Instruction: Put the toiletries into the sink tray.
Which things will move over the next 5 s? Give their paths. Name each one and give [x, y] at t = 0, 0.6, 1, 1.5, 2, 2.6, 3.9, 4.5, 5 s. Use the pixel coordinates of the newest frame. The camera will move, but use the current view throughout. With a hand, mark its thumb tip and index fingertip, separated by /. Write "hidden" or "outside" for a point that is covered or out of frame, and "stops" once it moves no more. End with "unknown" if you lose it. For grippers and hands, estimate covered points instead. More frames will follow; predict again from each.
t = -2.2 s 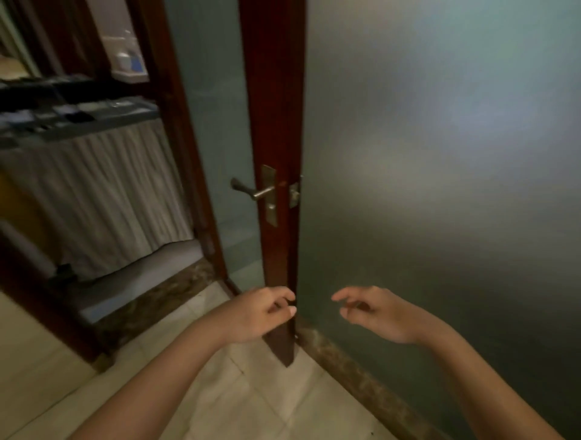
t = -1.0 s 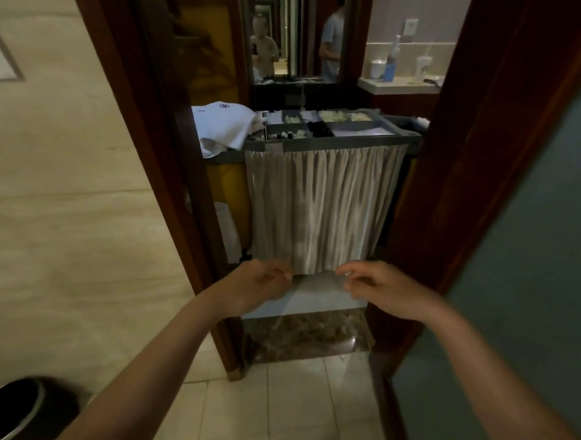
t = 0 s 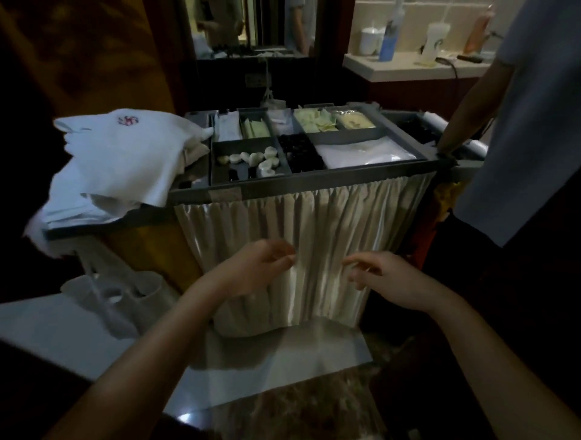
pale yellow striped sachet: hidden hidden hidden [310, 121] [308, 133] [306, 109] [291, 114] [264, 96] [215, 129]
pale yellow striped sachet: hidden hidden hidden hidden hidden hidden [323, 118] [290, 92] [236, 112]
left hand: [294, 255]/[302, 248] [313, 140]/[316, 140] [289, 129]/[294, 128] [298, 117]/[295, 117] [296, 122]/[293, 123] [297, 116]/[292, 114] [293, 113]/[293, 111] [264, 93]/[267, 90] [214, 125]/[216, 116]
right hand: [347, 269]/[336, 259] [338, 138]/[329, 136] [322, 124]/[316, 124] [317, 118]/[315, 118] [306, 130]/[306, 125] [306, 97]/[307, 99] [322, 118]/[324, 99] [285, 89]/[285, 82] [229, 111]/[228, 108]

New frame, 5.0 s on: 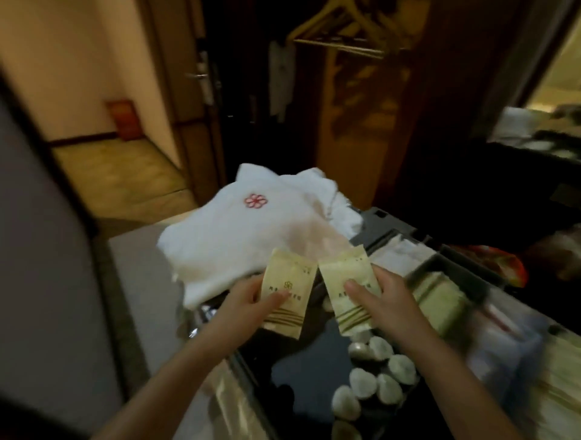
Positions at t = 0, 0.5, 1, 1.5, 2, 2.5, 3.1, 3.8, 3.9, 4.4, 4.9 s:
pale yellow striped sachet: [288, 293] outside outside hidden hidden hidden hidden hidden hidden hidden hidden
pale yellow striped sachet: [351, 290] [106, 366] outside hidden hidden hidden hidden hidden hidden hidden hidden
left hand: [285, 288]/[293, 282] outside/[0, 427] unknown
right hand: [343, 280]/[340, 277] [94, 358]/[80, 356] outside unknown

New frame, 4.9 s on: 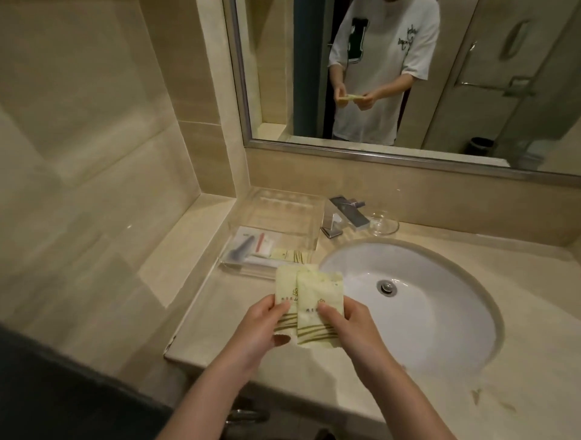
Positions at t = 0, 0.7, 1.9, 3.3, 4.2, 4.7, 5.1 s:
pale yellow striped sachet: [289, 295] [279, 253] [282, 242] stops
pale yellow striped sachet: [320, 307] [313, 262] [299, 260] [300, 246] [302, 216] stops
clear acrylic toiletry tray: [269, 254] [269, 254] [269, 254] [269, 254] [269, 254] [266, 250] [270, 241]
left hand: [289, 301]/[300, 301] [271, 255]/[271, 252] [290, 253]/[293, 255] [283, 255]/[288, 239] [256, 267]/[254, 258] [254, 278]/[252, 268] [254, 266]/[254, 257]
right hand: [319, 304]/[309, 304] [313, 252]/[307, 249] [297, 252]/[304, 247] [309, 270]/[305, 263] [289, 279]/[290, 269] [291, 280]/[288, 273] [290, 268]/[289, 263]

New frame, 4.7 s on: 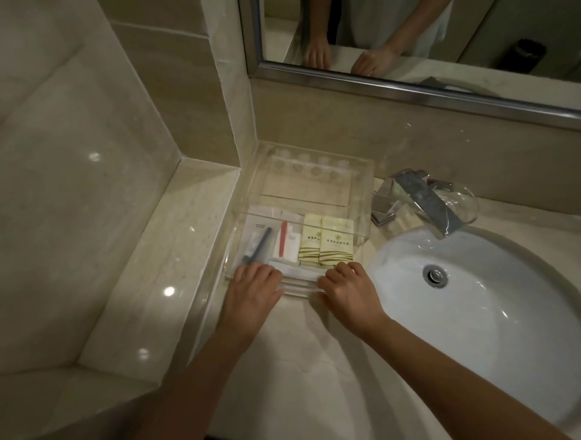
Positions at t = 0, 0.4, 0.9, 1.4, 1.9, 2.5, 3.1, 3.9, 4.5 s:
clear acrylic toiletry tray: [292, 251] [296, 236] [303, 214] [307, 196] [308, 196] [308, 196] hidden hidden hidden
left hand: [279, 297]/[277, 284] [277, 277]/[277, 266] [286, 252]/[281, 208] [289, 237]/[280, 194] [311, 247]/[310, 224] outside/[300, 421] unknown
right hand: [331, 298]/[329, 292] [329, 279]/[329, 275] [325, 257]/[331, 230] [329, 241]/[335, 211] [333, 251]/[336, 239] [358, 391]/[339, 363] unknown

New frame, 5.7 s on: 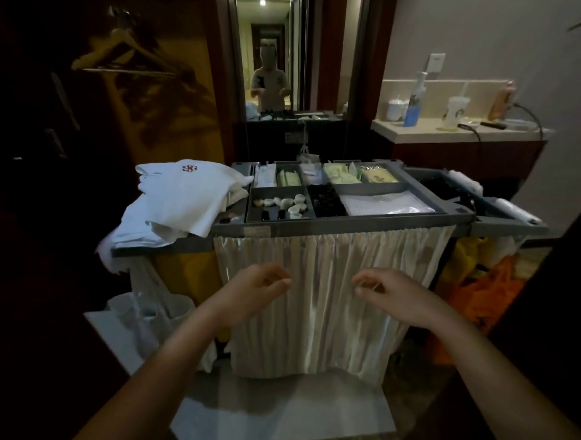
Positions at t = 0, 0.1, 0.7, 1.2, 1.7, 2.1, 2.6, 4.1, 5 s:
small round wrapped soap: hidden hidden hidden hidden [285, 198] [285, 198] [284, 201] [268, 203] [237, 181]
small round wrapped soap: hidden hidden hidden hidden [294, 207] [294, 207] [294, 207] [285, 212] [250, 172]
left hand: [291, 280]/[298, 277] [292, 264]/[298, 263] [323, 198]/[324, 202] [314, 183]/[317, 183] [298, 177]/[300, 177] [286, 192]/[285, 191] [285, 202]/[280, 202] [272, 209]/[267, 203] [247, 184]/[230, 183]
right hand: [354, 288]/[347, 282] [350, 273]/[344, 269] [349, 198]/[344, 198] [342, 186]/[338, 187] [319, 177]/[317, 180] [300, 182]/[297, 182] [293, 205]/[289, 203] [286, 217]/[277, 210] [251, 182]/[238, 176]

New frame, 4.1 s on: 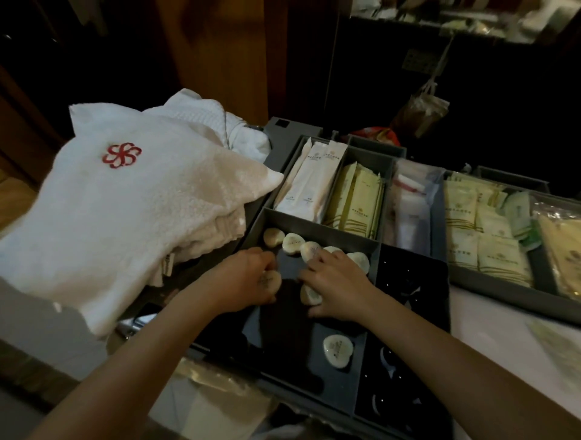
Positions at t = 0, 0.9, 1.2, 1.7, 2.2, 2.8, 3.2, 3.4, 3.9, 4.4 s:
small round wrapped soap: [271, 282] [1, 436] hidden hidden hidden hidden hidden hidden hidden hidden
small round wrapped soap: [311, 294] [135, 331] hidden hidden hidden hidden hidden hidden hidden hidden
left hand: [278, 296]/[278, 267] [70, 428]/[24, 385] unknown
right hand: [306, 308]/[300, 275] [142, 354]/[108, 317] unknown

